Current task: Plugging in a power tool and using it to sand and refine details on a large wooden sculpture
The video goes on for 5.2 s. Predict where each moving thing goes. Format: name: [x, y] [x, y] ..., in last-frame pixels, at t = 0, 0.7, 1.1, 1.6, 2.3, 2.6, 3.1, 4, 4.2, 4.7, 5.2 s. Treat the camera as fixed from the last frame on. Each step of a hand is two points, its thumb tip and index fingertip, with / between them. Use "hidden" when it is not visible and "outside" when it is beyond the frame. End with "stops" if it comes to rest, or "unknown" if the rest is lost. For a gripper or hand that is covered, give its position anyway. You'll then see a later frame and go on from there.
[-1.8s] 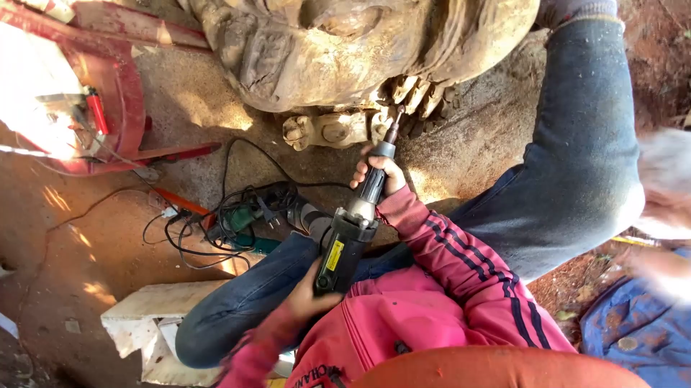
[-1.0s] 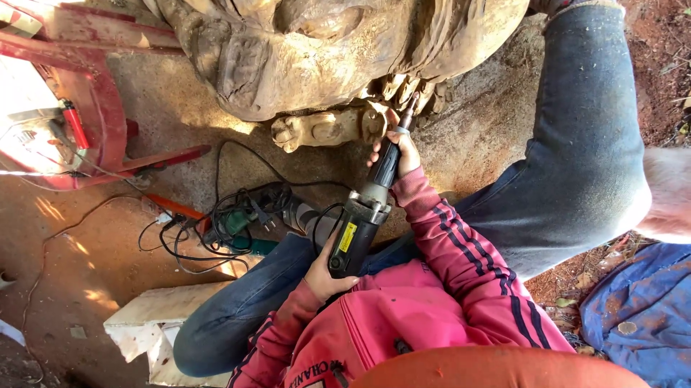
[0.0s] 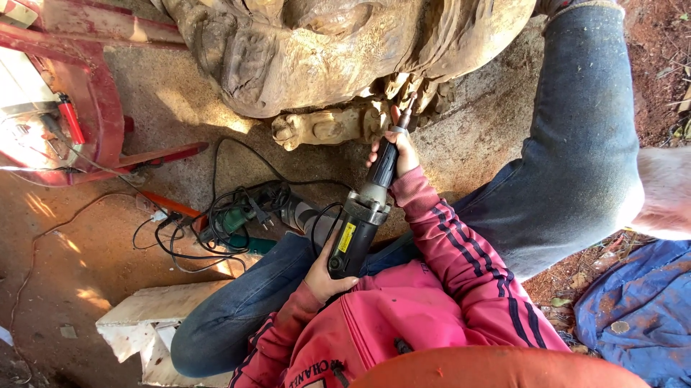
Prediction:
black and silver electric die grinder: [369, 203] [365, 202] [366, 198] [370, 204] [363, 202] [363, 205] [365, 216] [373, 209] stops
left hand: [363, 284]/[340, 230] [363, 281]/[338, 229] [364, 278]/[339, 226] [364, 283]/[340, 229] [363, 278]/[337, 226] [350, 286]/[334, 236] [359, 298]/[339, 240] [369, 289]/[344, 236] stops
right hand: [389, 131]/[392, 124] [382, 130]/[385, 124] [381, 127]/[384, 121] [388, 132]/[391, 124] [377, 132]/[374, 128] [370, 137]/[369, 111] [377, 146]/[374, 145] [387, 137]/[382, 140] [385, 133]/[384, 132] [392, 138]/[392, 136] [388, 137]/[388, 137]

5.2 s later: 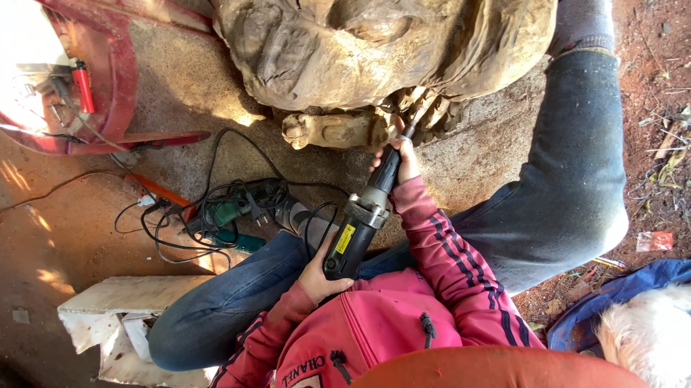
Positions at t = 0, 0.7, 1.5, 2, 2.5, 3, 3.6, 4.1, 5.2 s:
left hand: [361, 283]/[340, 229] [362, 283]/[343, 229] [364, 282]/[345, 228] [362, 285]/[342, 231] [361, 282]/[340, 229] [361, 285]/[341, 229] [354, 293]/[338, 237] stops
right hand: [393, 134]/[392, 135] [401, 138]/[398, 142] [401, 136]/[397, 141] [398, 137]/[402, 138] [392, 135]/[396, 133] [397, 138]/[397, 134] [402, 134]/[399, 129] [404, 134]/[398, 114] [396, 135]/[400, 137]

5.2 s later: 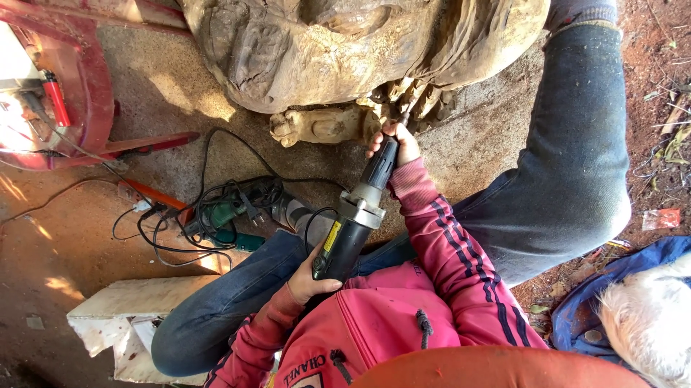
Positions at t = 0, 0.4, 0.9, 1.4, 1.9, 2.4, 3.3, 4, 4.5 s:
black and silver electric die grinder: [363, 206] [362, 198] [366, 189] [364, 192] [361, 193] [358, 190] [357, 183] [363, 187] [355, 181]
left hand: [349, 291]/[333, 237] [345, 277]/[331, 229] [348, 267]/[335, 218] [344, 270]/[332, 223] [344, 270]/[333, 224] [341, 269]/[329, 221] [344, 262]/[329, 215] [355, 270]/[335, 216] [345, 260]/[327, 209]
right hand: [386, 127]/[390, 128] [383, 116]/[384, 113] [390, 105]/[380, 95] [385, 107]/[375, 94] [382, 108]/[372, 93] [378, 105]/[376, 93] [378, 96]/[376, 98] [387, 103]/[374, 92] [379, 95]/[377, 100]

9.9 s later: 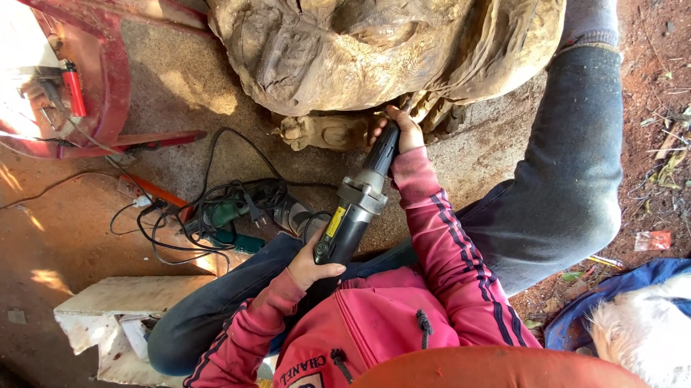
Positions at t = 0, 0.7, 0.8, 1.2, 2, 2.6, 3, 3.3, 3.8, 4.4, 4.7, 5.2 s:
right hand: [391, 109]/[390, 109] [389, 104]/[388, 114] [390, 103]/[389, 113] [390, 99]/[390, 112] [409, 106]/[395, 107] [398, 113]/[393, 110] [390, 106]/[385, 105] [381, 107]/[379, 111] [394, 121]/[392, 112] [387, 123]/[386, 108] stops

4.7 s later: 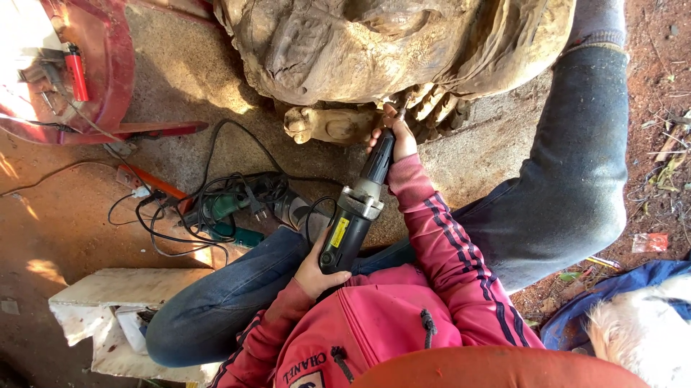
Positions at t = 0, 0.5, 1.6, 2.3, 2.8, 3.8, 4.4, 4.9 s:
black and silver electric die grinder: [362, 200] [363, 201] [363, 199] [365, 202] [370, 202] [357, 195] [351, 189] [351, 188]
left hand: [357, 276]/[333, 226] [357, 278]/[332, 225] [356, 275]/[335, 225] [357, 277]/[335, 227] [359, 277]/[339, 225] [351, 269]/[331, 218] [340, 263]/[323, 212] [341, 261]/[323, 211]
right hand: [388, 119]/[387, 106] [391, 119]/[390, 104] [388, 116]/[387, 104] [395, 117]/[392, 106] [402, 118]/[401, 112] [386, 111]/[388, 104] stops

